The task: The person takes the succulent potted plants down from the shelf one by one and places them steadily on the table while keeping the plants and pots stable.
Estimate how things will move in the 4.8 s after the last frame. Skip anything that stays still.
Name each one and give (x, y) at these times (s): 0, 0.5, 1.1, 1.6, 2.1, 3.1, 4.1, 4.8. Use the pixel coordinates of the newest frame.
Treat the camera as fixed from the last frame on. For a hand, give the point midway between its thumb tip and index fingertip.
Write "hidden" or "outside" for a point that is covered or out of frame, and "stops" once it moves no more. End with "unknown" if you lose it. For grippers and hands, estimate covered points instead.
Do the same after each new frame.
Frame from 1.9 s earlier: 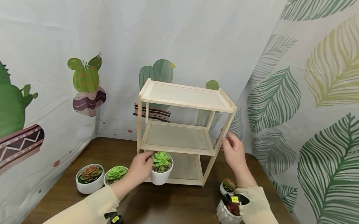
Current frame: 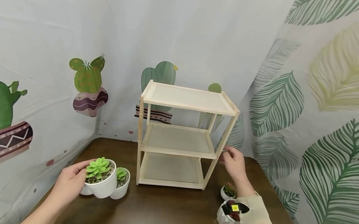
green succulent in white pot: (102, 179) (95, 183) (90, 188) (89, 191) (90, 194) (91, 199) stops
left hand: (90, 162) (83, 167) (77, 172) (74, 176) (76, 179) (76, 184) (78, 186) (77, 183)

